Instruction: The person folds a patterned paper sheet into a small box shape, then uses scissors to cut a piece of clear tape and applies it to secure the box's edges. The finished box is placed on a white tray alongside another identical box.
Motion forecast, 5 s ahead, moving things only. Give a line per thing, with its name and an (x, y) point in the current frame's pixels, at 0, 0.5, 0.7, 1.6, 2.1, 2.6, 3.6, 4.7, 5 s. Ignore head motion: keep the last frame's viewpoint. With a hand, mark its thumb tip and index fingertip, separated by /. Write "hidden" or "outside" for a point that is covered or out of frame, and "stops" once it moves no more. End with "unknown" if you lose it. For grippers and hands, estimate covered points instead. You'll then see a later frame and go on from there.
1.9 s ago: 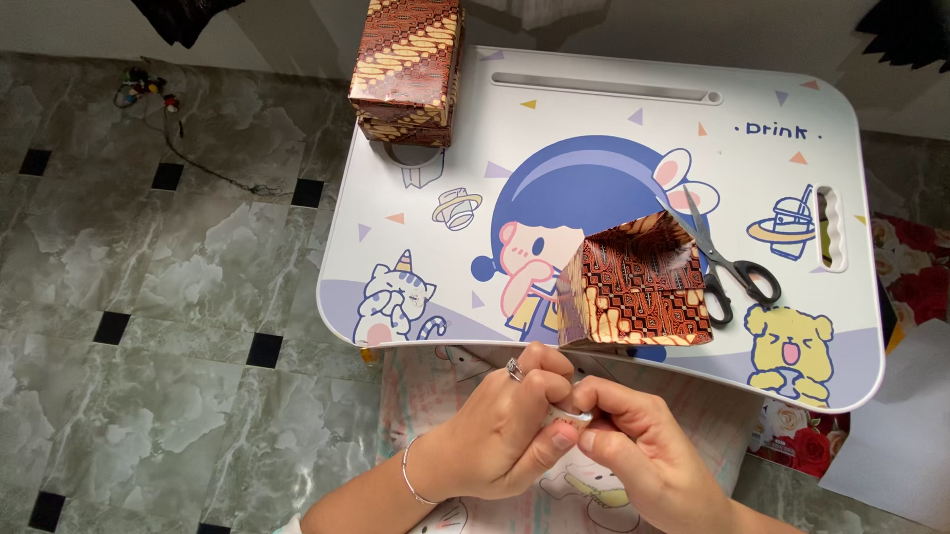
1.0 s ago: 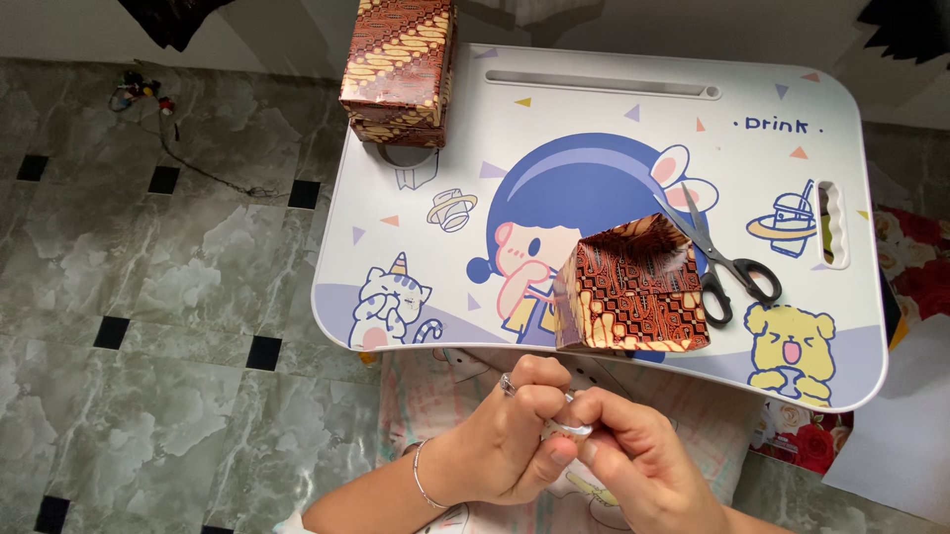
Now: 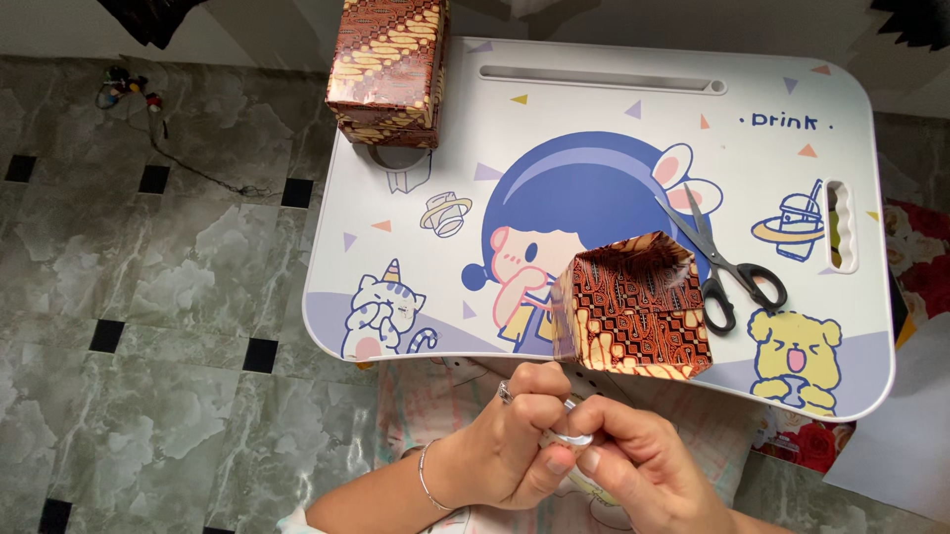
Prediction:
small roll of clear tape: (570, 435) (566, 433) (565, 430) (560, 434) (551, 411) (553, 405) (544, 409) (550, 411) (555, 407)
left hand: (573, 456)/(559, 429) (559, 455)/(551, 422) (561, 449)/(550, 420) (550, 451)/(549, 421) (535, 417)/(544, 396) (540, 411)/(546, 389) (557, 428)/(536, 398) (537, 426)/(544, 415) (545, 427)/(550, 410)
right hand: (589, 460)/(571, 455) (594, 456)/(571, 450) (588, 451)/(567, 445) (580, 459)/(564, 454) (590, 432)/(605, 417) (575, 433)/(586, 421) (566, 419)/(580, 414) (583, 433)/(548, 380) (581, 429)/(552, 395)

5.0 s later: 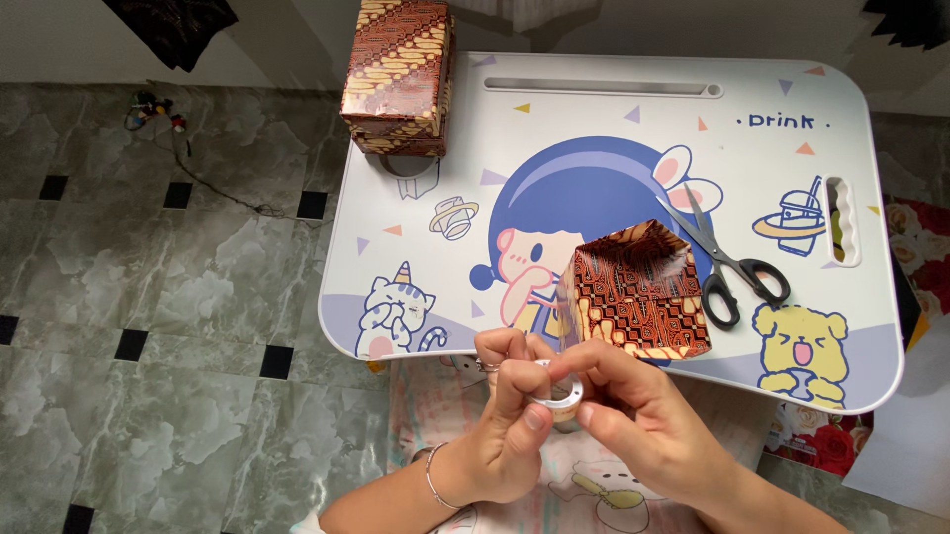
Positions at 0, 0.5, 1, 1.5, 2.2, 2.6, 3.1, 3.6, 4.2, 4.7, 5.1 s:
small roll of clear tape: (557, 393) (553, 397) (546, 400) (550, 397) (550, 399) (550, 413) (539, 394) (551, 404) (547, 401) (562, 415) (557, 417)
left hand: (547, 411)/(552, 396) (539, 414)/(546, 402) (527, 414)/(536, 404) (535, 411)/(542, 399) (537, 423)/(544, 405) (531, 435)/(545, 417) (540, 432)/(534, 407) (565, 445)/(557, 423) (556, 433)/(545, 411) (570, 457)/(570, 431) (557, 455)/(562, 429)
right hand: (583, 414)/(554, 383) (577, 426)/(566, 417) (582, 442)/(558, 422) (574, 430)/(559, 415) (574, 430)/(561, 417) (570, 438)/(564, 433) (585, 427)/(573, 408) (591, 422)/(584, 417) (591, 424)/(578, 414) (598, 441)/(596, 429) (608, 426)/(612, 414)

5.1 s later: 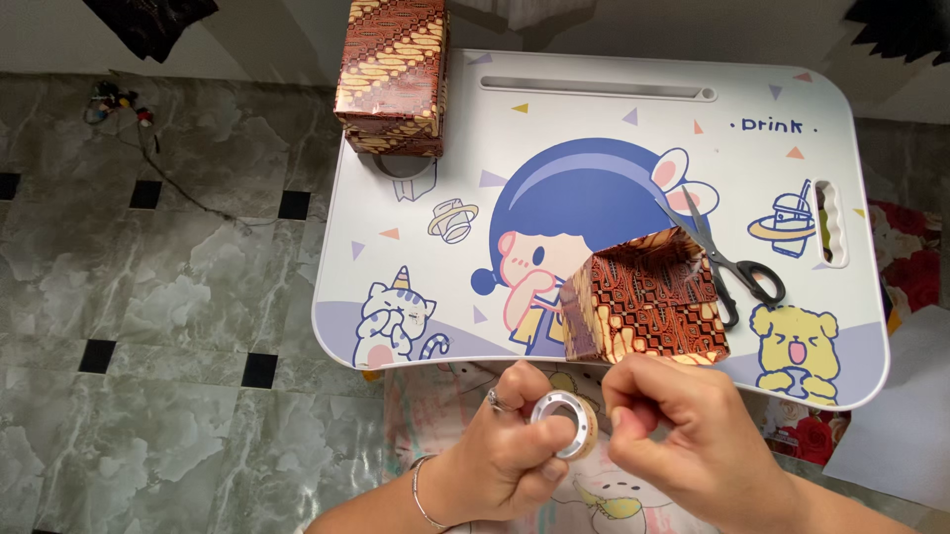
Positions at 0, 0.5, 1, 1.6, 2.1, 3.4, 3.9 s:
small roll of clear tape: (564, 426) (565, 409) (570, 410) (574, 422) (579, 417) (615, 460) (686, 284)
left hand: (567, 465)/(570, 439) (546, 433)/(563, 424) (555, 429)/(566, 434) (550, 434)/(558, 442) (558, 428)/(560, 437) (599, 508)/(614, 482) (685, 323)/(691, 315)
right hand: (615, 434)/(620, 422) (601, 425)/(608, 402) (604, 443)/(599, 410) (607, 433)/(618, 414) (604, 439)/(617, 407) (655, 505)/(609, 462) (721, 311)/(675, 276)

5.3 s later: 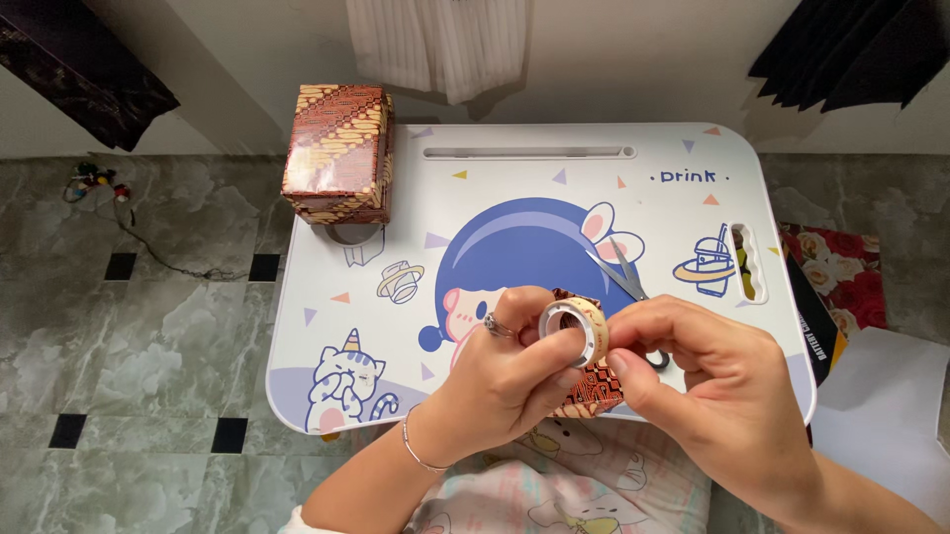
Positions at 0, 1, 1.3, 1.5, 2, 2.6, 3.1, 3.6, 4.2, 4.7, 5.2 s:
small roll of clear tape: (573, 332) (571, 355) (576, 366) (577, 364) (571, 363) (567, 375) (572, 366) (563, 361) (545, 389) (535, 381) (523, 426)
left hand: (573, 368)/(581, 346) (566, 385)/(571, 375) (560, 385)/(568, 391) (568, 390)/(576, 383) (573, 399)/(571, 381) (575, 413)/(581, 396) (571, 402)/(572, 384) (566, 392)/(567, 372) (533, 439)/(543, 408) (542, 414)/(524, 406) (508, 459)/(557, 406)
right hand: (619, 363)/(603, 344) (629, 345)/(607, 326) (619, 372)/(577, 338) (629, 388)/(579, 359) (616, 377)/(588, 375) (622, 392)/(592, 392) (631, 378)/(596, 338) (613, 378)/(612, 352) (611, 334)/(612, 323) (605, 335)/(610, 314) (591, 352)/(596, 346)

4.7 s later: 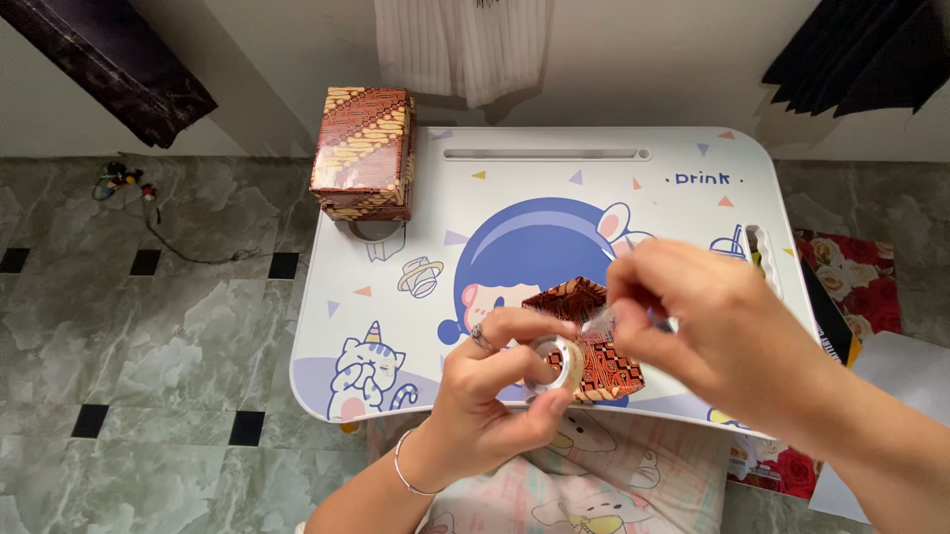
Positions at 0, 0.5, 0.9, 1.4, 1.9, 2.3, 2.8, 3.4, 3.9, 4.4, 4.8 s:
small roll of clear tape: (554, 366) (542, 408) (524, 431) (473, 407) (453, 451) (451, 488) (465, 487) (455, 476) (447, 465) stops
black-handled scissors: (652, 285) (652, 285) (652, 285) (665, 300) (775, 347) (581, 443) (491, 421) (482, 418) (497, 434) (561, 478) (546, 483)
left hand: (560, 398)/(542, 390) (527, 441)/(577, 388) (502, 466)/(544, 384) (469, 436)/(466, 351) (443, 483)/(451, 397) (443, 517)/(456, 438) (464, 520)/(469, 449) (457, 469)/(459, 442) (452, 472)/(453, 437) (445, 467)/(454, 433) (447, 466)/(458, 433)
right hand: (624, 321)/(628, 302) (609, 339)/(614, 334) (644, 300)/(616, 302) (668, 343)/(680, 291) (773, 387)/(768, 337) (573, 516)/(571, 458) (479, 460)/(486, 413) (471, 458)/(478, 413) (492, 487)/(493, 424) outside/(574, 489) outside/(558, 489)

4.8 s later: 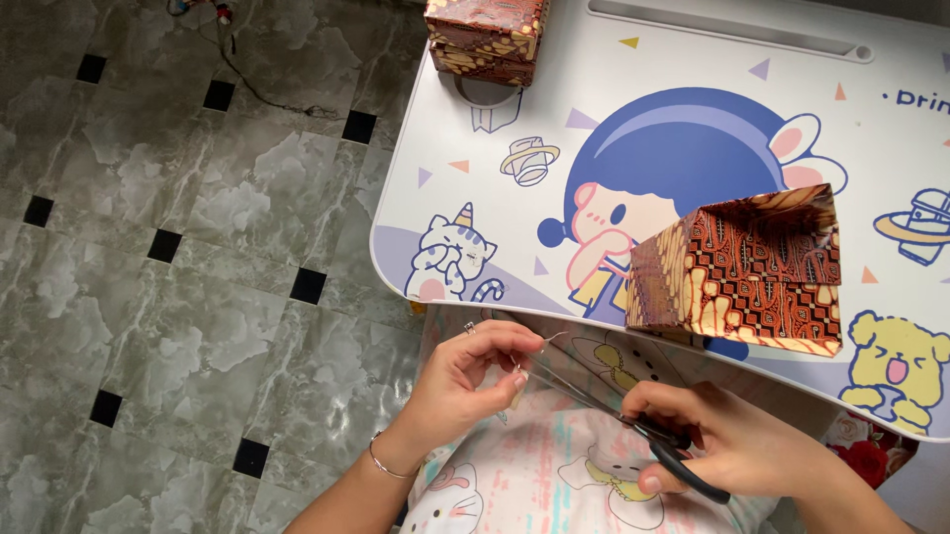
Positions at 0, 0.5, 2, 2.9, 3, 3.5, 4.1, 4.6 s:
small roll of clear tape: (514, 386) (529, 413) (648, 466) (709, 497) (702, 495) (682, 483) (684, 501) (671, 486)
black-handled scissors: (629, 423) (615, 425) (856, 258) (830, 247) stops
cut piece of clear tape: hidden (575, 373) (725, 405) (794, 429) (785, 408) (765, 373) hidden hidden
left hand: (516, 380)/(535, 349) (533, 408)/(550, 379) (642, 468)/(684, 411) (711, 497)/(772, 439) (711, 499)/(771, 439) (683, 485)/(734, 415) (670, 505)/(727, 432) (663, 506)/(695, 446)
right hand: (638, 493)/(627, 429) (631, 491)/(615, 434) (846, 303)/(884, 263) (805, 446)/(814, 427) (816, 425)/(823, 412) (772, 356)/(787, 339) (806, 397)/(807, 366) (683, 495)/(680, 448)

